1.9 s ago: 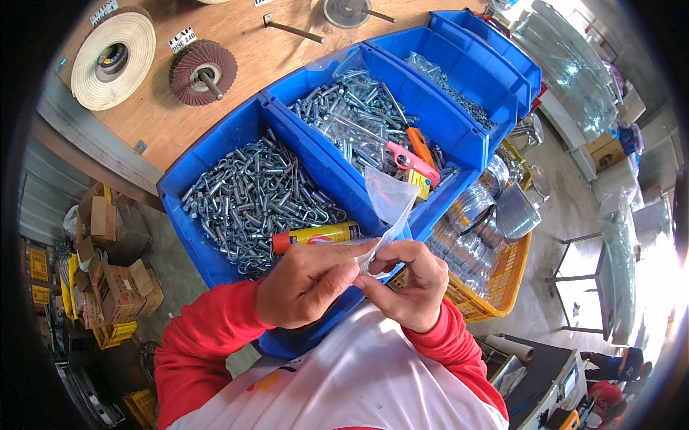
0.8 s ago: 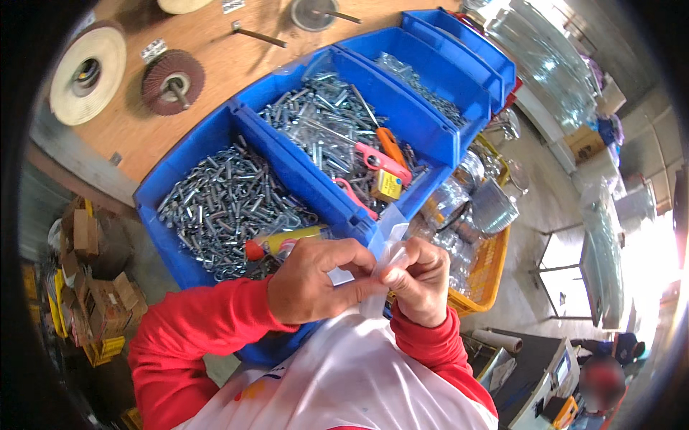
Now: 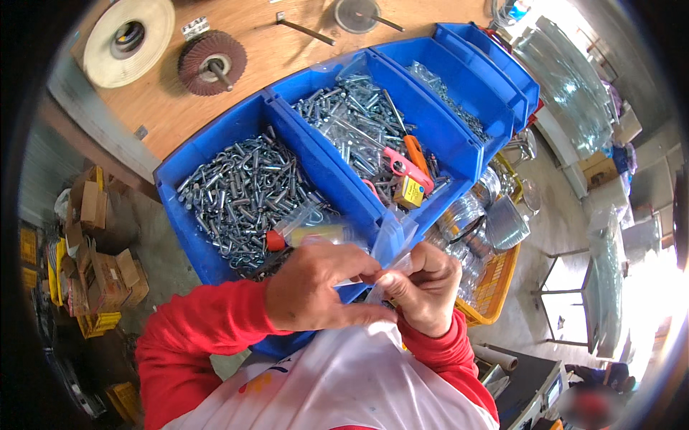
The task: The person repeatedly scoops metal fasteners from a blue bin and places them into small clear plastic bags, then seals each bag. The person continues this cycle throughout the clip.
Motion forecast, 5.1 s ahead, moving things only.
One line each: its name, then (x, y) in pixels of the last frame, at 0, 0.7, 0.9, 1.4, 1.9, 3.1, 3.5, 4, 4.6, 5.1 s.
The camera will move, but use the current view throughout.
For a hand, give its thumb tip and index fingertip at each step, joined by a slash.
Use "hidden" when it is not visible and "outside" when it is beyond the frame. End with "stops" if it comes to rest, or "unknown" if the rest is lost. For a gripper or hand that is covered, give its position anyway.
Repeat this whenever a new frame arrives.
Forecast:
clear zip bag: (392, 249) (332, 247) (324, 229) (234, 192) (205, 186) (230, 185) (237, 187) (230, 194) (228, 194) (240, 176)
metal hook bolt: hidden hidden hidden hidden hidden (201, 158) (217, 199) hidden hidden hidden
left hand: (386, 311)/(376, 279) (306, 232)/(306, 232) (311, 262)/(318, 257) (229, 227)/(227, 188) (198, 207)/(194, 180) (241, 203)/(229, 188) (238, 208)/(229, 196) (233, 221)/(240, 193) (226, 217)/(236, 177) (233, 198)/(251, 160)
right hand: (375, 278)/(392, 285) (341, 260)/(378, 266) (354, 227)/(370, 236) (264, 211)/(253, 193) (256, 194)/(258, 188) (215, 182)/(210, 165) (225, 185)/(214, 178) (280, 223)/(274, 217) (251, 173)/(250, 161) (278, 132)/(276, 115)

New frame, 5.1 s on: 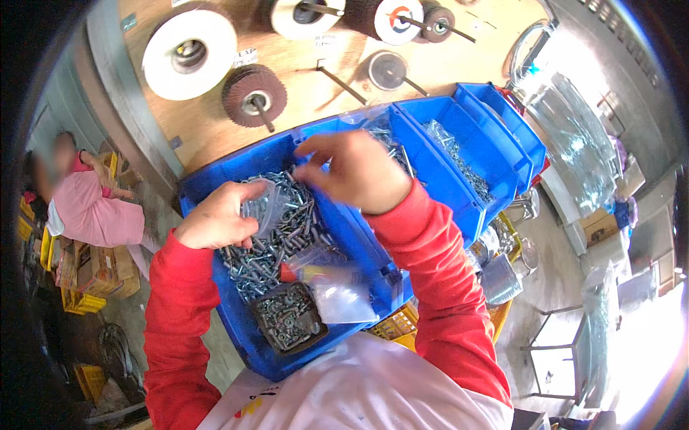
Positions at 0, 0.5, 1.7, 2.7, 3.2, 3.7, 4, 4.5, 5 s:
clear zip bag: (264, 207) (280, 213) (288, 205) (260, 212) (264, 215) (272, 212) (280, 207) (292, 200) (285, 190)
small metal nuts: hidden hidden hidden hidden hidden (481, 172) (352, 200) (282, 173) hidden
left hand: (254, 226)/(275, 194) (283, 223)/(286, 197) (285, 221)/(295, 194) (254, 207)/(255, 189) (254, 214)/(260, 193) (272, 216)/(274, 194) (281, 215)/(285, 190) (295, 210)/(292, 192) (289, 209)/(285, 194)
right hand: (307, 176)/(307, 160) (368, 163)/(372, 158) (285, 173)/(280, 161) (459, 182)/(462, 178) (456, 197)/(456, 194) (495, 168)/(482, 158) (361, 192)/(341, 183) (279, 178)/(278, 164) (272, 168)/(273, 156)

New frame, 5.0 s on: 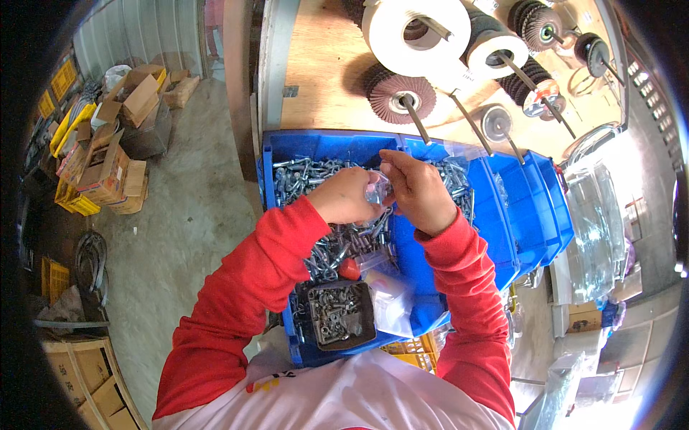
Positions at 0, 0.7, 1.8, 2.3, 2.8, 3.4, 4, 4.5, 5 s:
clear zip bag: (377, 190) (372, 198) (361, 216) (393, 290) (397, 292) (400, 311) (464, 217) (455, 181) (455, 181)
left hand: (378, 210)/(373, 193) (373, 224)/(367, 205) (375, 208)/(374, 206) (472, 300)/(476, 282) (478, 301)/(478, 303) (452, 321)/(447, 313) (504, 196)/(483, 203) (390, 288)/(375, 259) (384, 266)/(381, 260)
right hand: (385, 168)/(384, 154) (398, 187)/(408, 191) (432, 227)/(429, 223) (483, 278)/(491, 279) (489, 293)/(492, 295) (480, 317)/(485, 314) (523, 215)/(516, 223) (482, 269)/(478, 270) (433, 303)/(439, 300)

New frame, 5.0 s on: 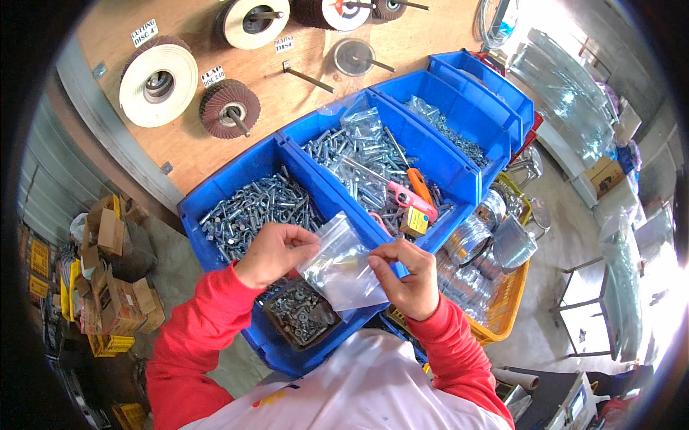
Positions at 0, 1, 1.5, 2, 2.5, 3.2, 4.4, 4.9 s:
clear zip bag: (339, 261) (283, 235) (336, 234) (301, 190) (231, 192) (237, 185) (280, 206) (284, 206)
metal hook bolt: hidden hidden hidden hidden hidden (275, 233) (266, 195) (262, 188)
left hand: (317, 251)/(316, 247) (243, 245)/(256, 225) (297, 263)/(298, 259) (269, 229)/(281, 206) (228, 205)/(227, 179) (230, 206)/(232, 187) (286, 209)/(264, 206) (289, 209)/(265, 211)
right hand: (368, 262)/(374, 256) (290, 266)/(307, 259) (311, 267)/(317, 264) (304, 214)/(319, 222) (272, 223)/(288, 223) (270, 201)/(269, 197) (264, 188)/(274, 181) (267, 202)/(282, 187)

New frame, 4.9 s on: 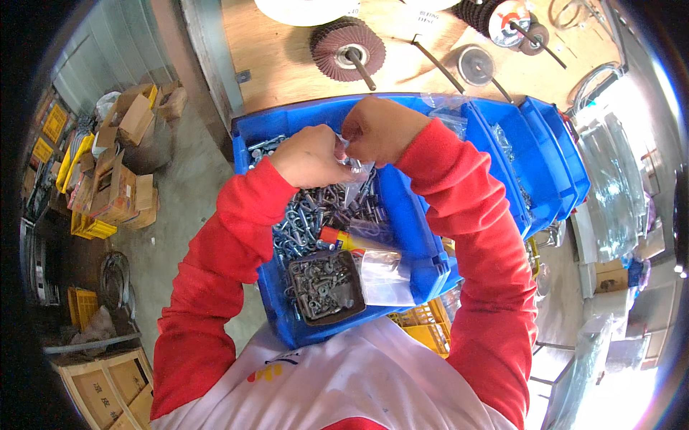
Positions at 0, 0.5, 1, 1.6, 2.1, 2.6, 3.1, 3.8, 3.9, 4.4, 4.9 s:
clear zip bag: (354, 172) (352, 174) (322, 141) (314, 162) (335, 189) (334, 164) (351, 179) (348, 176) (351, 176) (352, 176) (343, 172)
straight metal bolt: hidden hidden hidden hidden hidden hidden hidden hidden (432, 118) (381, 143) hidden
left hand: (359, 177)/(330, 167) (365, 181)/(344, 167) (325, 163)/(307, 140) (301, 170)/(318, 146) (330, 193)/(357, 174) (324, 167)/(357, 145) (338, 189)/(351, 171) (333, 188)/(347, 166) (339, 185)/(355, 161) (341, 185)/(361, 166) (336, 176)/(356, 151)
right hand: (344, 162)/(363, 154) (350, 145)/(348, 146) (345, 110)/(349, 105) (358, 181)/(363, 181) (343, 175)/(345, 161) (377, 155)/(367, 146) (440, 164)/(438, 161) (402, 133)/(400, 120) (419, 125)/(421, 120) (363, 153)/(364, 139) (365, 178)/(360, 164)

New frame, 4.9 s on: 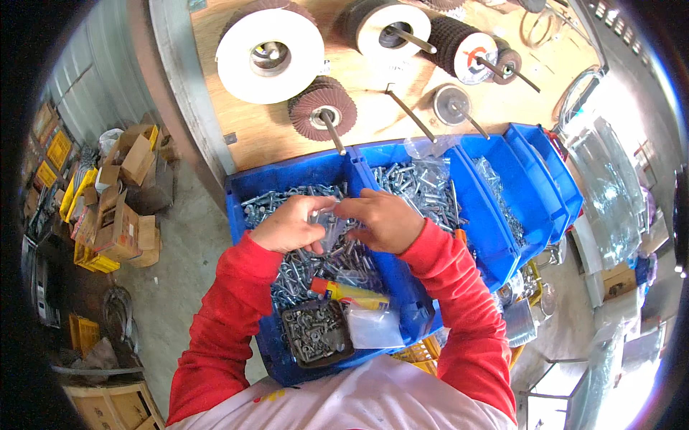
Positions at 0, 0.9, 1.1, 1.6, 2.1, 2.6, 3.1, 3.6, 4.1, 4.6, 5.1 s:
clear zip bag: (328, 226) (332, 232) (327, 233) (328, 235) (324, 235) (327, 234) (325, 234) (338, 235) (354, 232) (354, 225) (354, 224)
small metal nuts: hidden hidden hidden hidden (516, 233) (528, 238) (532, 229) (537, 218) (544, 202) (366, 194) hidden
left hand: (322, 231)/(340, 204) (323, 226)/(335, 213) (318, 223)/(330, 211) (317, 224)/(328, 211) (317, 224)/(325, 212) (318, 221)/(326, 209) (316, 220)/(325, 209) (330, 228)/(339, 218) (340, 233)/(356, 215) (343, 232)/(359, 207) (343, 233)/(355, 206)
right hand: (348, 231)/(342, 219) (522, 209)/(523, 206) (499, 226)/(500, 223) (488, 245)/(488, 232) (524, 232)/(518, 225) (541, 232)/(530, 224) (484, 233)/(486, 229) (485, 223)/(486, 222) (543, 201)/(540, 207) (364, 203)/(355, 191) (359, 197)/(347, 183)

